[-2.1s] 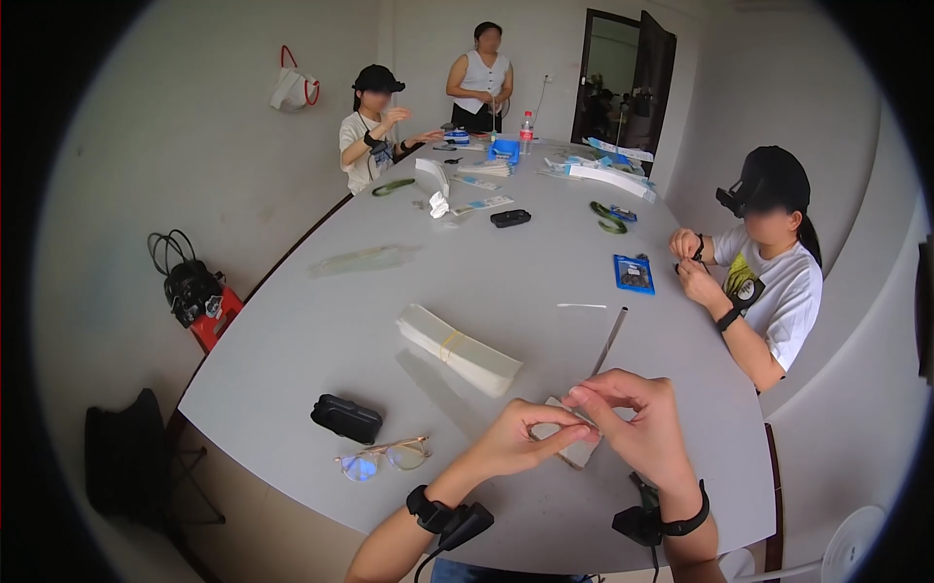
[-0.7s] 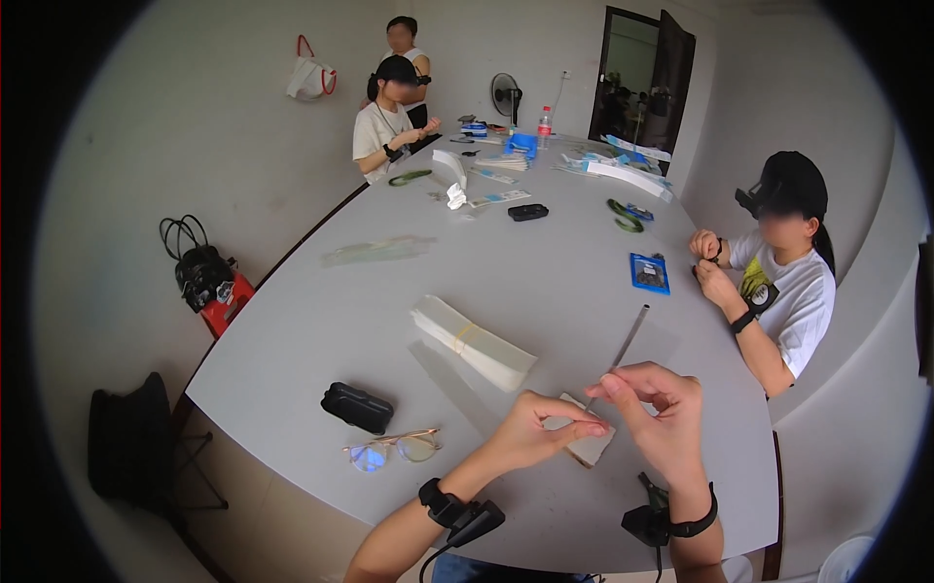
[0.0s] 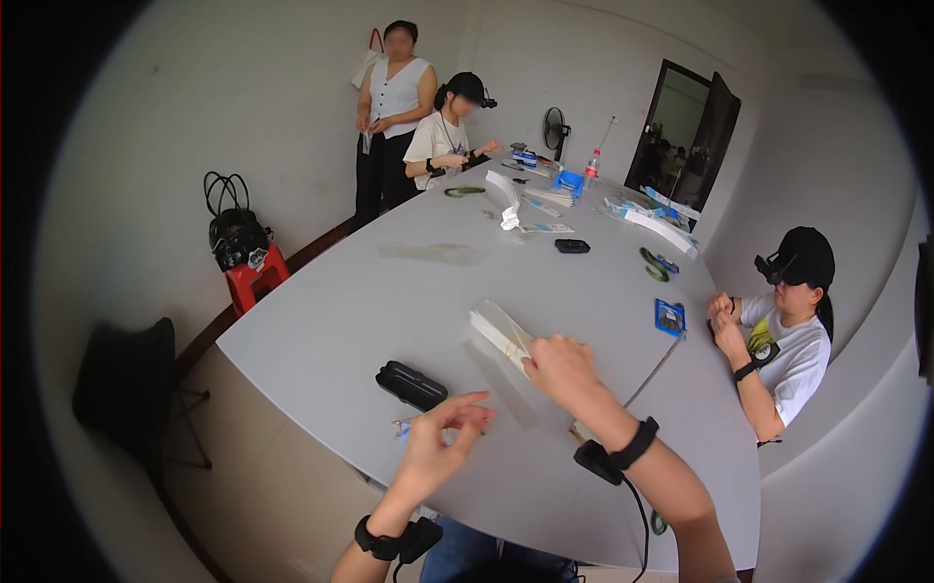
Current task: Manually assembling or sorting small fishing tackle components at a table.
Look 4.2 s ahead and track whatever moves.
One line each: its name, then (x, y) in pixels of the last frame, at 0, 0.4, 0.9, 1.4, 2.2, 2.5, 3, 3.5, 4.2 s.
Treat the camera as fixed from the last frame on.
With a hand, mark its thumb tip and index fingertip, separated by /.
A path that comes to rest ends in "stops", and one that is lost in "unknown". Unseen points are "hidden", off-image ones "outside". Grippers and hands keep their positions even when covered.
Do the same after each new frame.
left hand: (479, 417)/(486, 394) (415, 482)/(426, 459) (412, 480)/(422, 468) (430, 475)/(436, 466) (469, 461)/(473, 450) (466, 468)/(470, 455) (461, 468)/(466, 456) unknown
right hand: (535, 360)/(539, 360) (516, 377)/(513, 374) (507, 385)/(515, 388) (493, 375)/(525, 389) (604, 425)/(617, 422) (611, 420)/(621, 421) stops

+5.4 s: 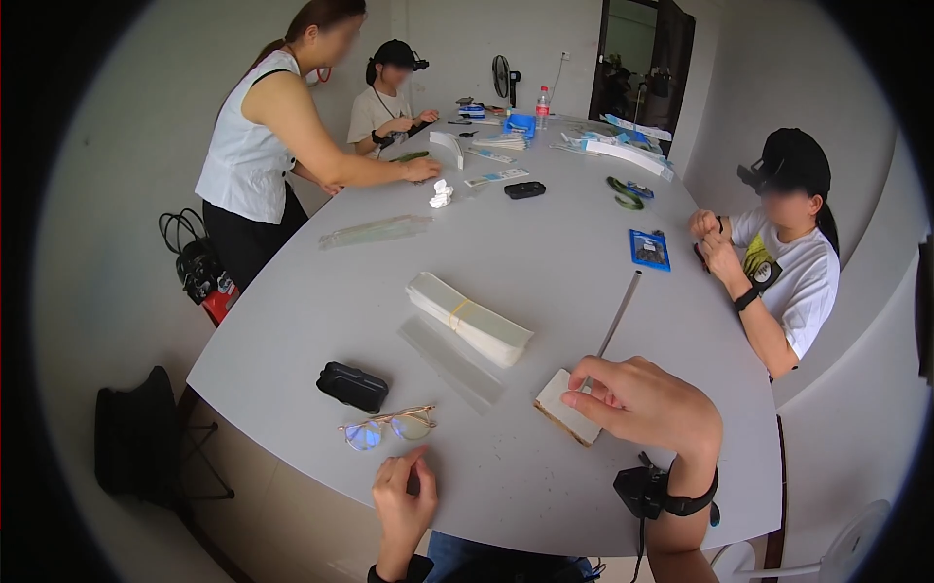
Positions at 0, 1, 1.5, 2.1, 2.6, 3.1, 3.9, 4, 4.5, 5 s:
left hand: (421, 465)/(422, 451) (422, 464)/(423, 452) (421, 464)/(422, 452) (419, 461)/(420, 449) (422, 461)/(423, 448) (422, 456)/(423, 444) (411, 473)/(413, 461) (407, 478)/(409, 465) (400, 481)/(403, 472) (401, 480)/(404, 471)
right hand: (570, 400)/(586, 395) (582, 396)/(604, 400) (566, 407)/(575, 398) (608, 444)/(608, 435) (631, 437)/(633, 433) (638, 426)/(649, 429) (592, 264)/(601, 245) (585, 243)/(599, 228) (589, 223)/(607, 214) (594, 219)/(607, 213)

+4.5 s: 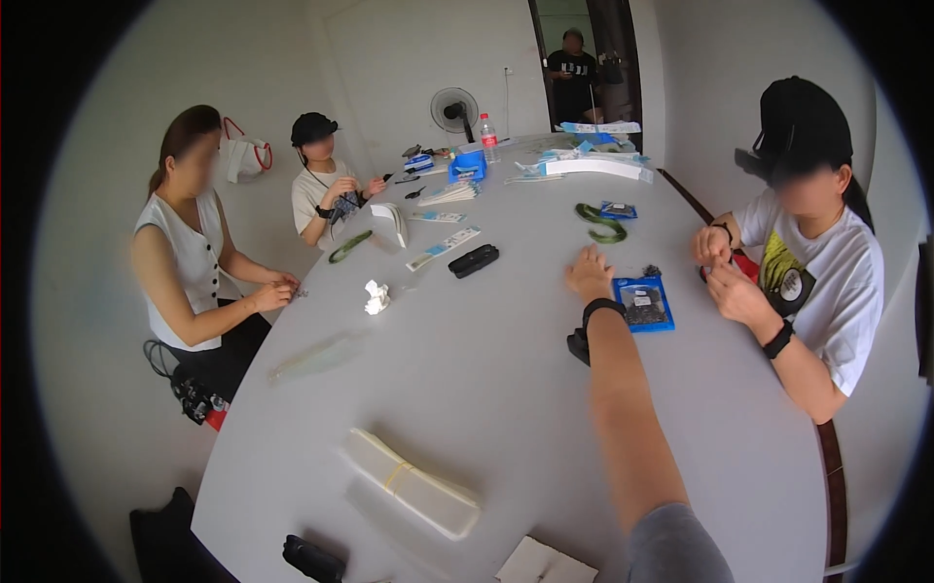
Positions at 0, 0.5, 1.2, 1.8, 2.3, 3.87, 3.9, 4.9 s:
thin fishing wire: hidden hidden hidden (738, 226) hidden outside outside outside
right hand: (566, 271)/(585, 251) (570, 262)/(585, 249) (538, 298)/(533, 299) (766, 220)/(758, 194) unknown

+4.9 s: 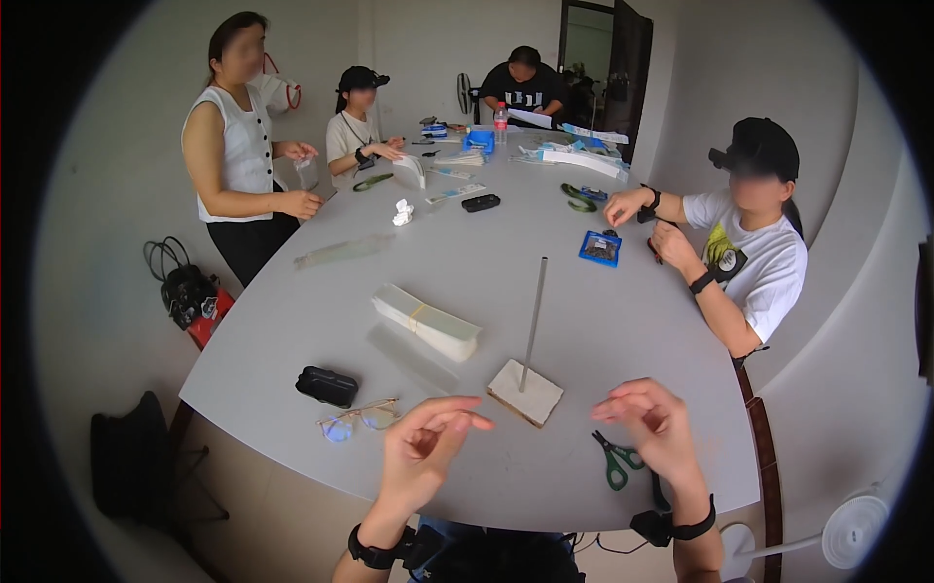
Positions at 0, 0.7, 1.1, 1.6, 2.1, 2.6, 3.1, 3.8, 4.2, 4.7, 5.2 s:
thin fishing wire: (540, 414) (499, 428) (502, 424) (555, 446) (576, 432) (586, 422) (582, 418) (557, 407) stops
left hand: (462, 416)/(473, 399) (438, 398)/(442, 379) (387, 392)/(386, 382) (525, 436)/(538, 430) (562, 433)/(566, 437) (560, 417)/(564, 423) (551, 412)/(555, 418) (546, 408)/(551, 413) (552, 412)/(556, 418) stops
right hand: (621, 407)/(618, 393) (560, 472)/(552, 478) (614, 449)/(609, 453) (569, 457)/(574, 453) (586, 436)/(592, 437) (617, 433)/(616, 432) (620, 430)/(621, 430) (567, 503)/(550, 481) outside outside outside

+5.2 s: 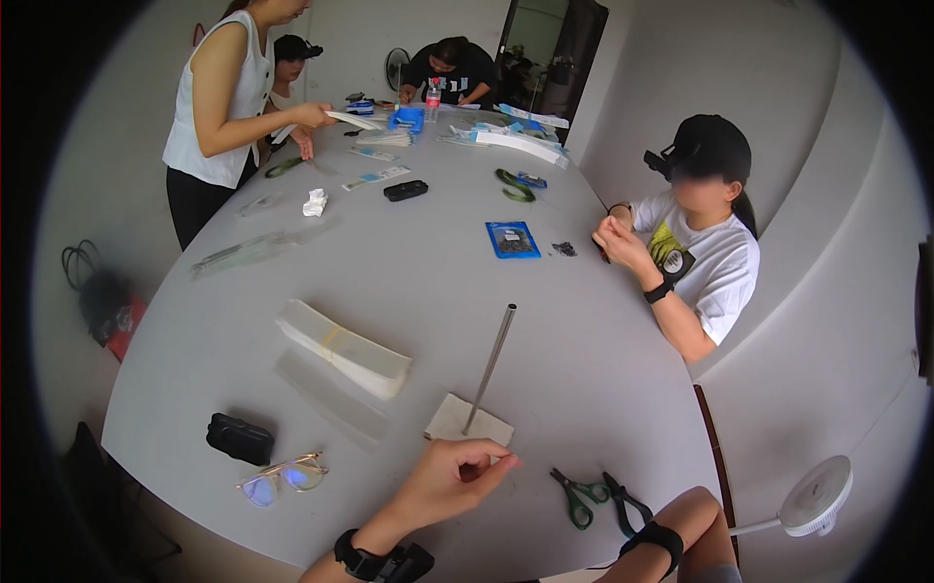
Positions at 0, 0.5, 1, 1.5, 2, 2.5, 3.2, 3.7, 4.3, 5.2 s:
small metal swivel: hidden hidden hidden (552, 266) (547, 256) (542, 285) (551, 352) stops
right hand: outside outside (572, 379)/(555, 371) (537, 292)/(543, 272) (530, 271)/(545, 259) (541, 304)/(544, 292) (558, 342)/(554, 332) (546, 300)/(551, 299) (552, 307)/(551, 289) (507, 283)/(507, 282)

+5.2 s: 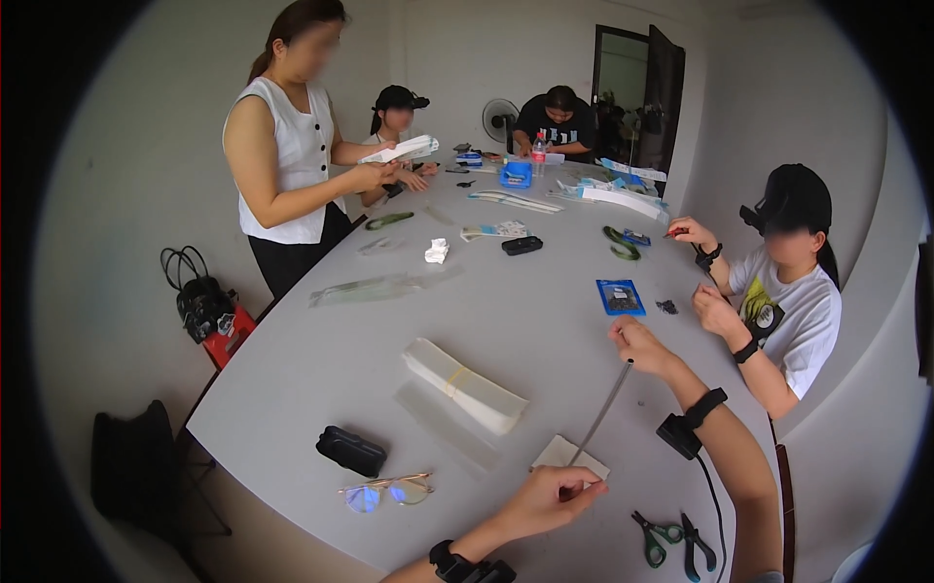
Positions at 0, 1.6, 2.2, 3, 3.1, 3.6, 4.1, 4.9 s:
thin fishing wire: (606, 484) (493, 513) (455, 523) (445, 536) (447, 535) (451, 531) hidden hidden
left hand: (598, 489)/(601, 494) (486, 517)/(496, 520) (449, 530)/(450, 526) (439, 537)/(437, 535) (442, 537)/(440, 534) (447, 536)/(443, 533) (446, 558)/(446, 550) (440, 551)/(443, 544)
right hand: (614, 337)/(614, 336) (406, 284)/(411, 282) (433, 206)/(441, 206) (486, 285)/(487, 288) (494, 282)/(497, 278) (489, 314)/(493, 312) (484, 277)/(479, 257) (471, 266)/(466, 253)

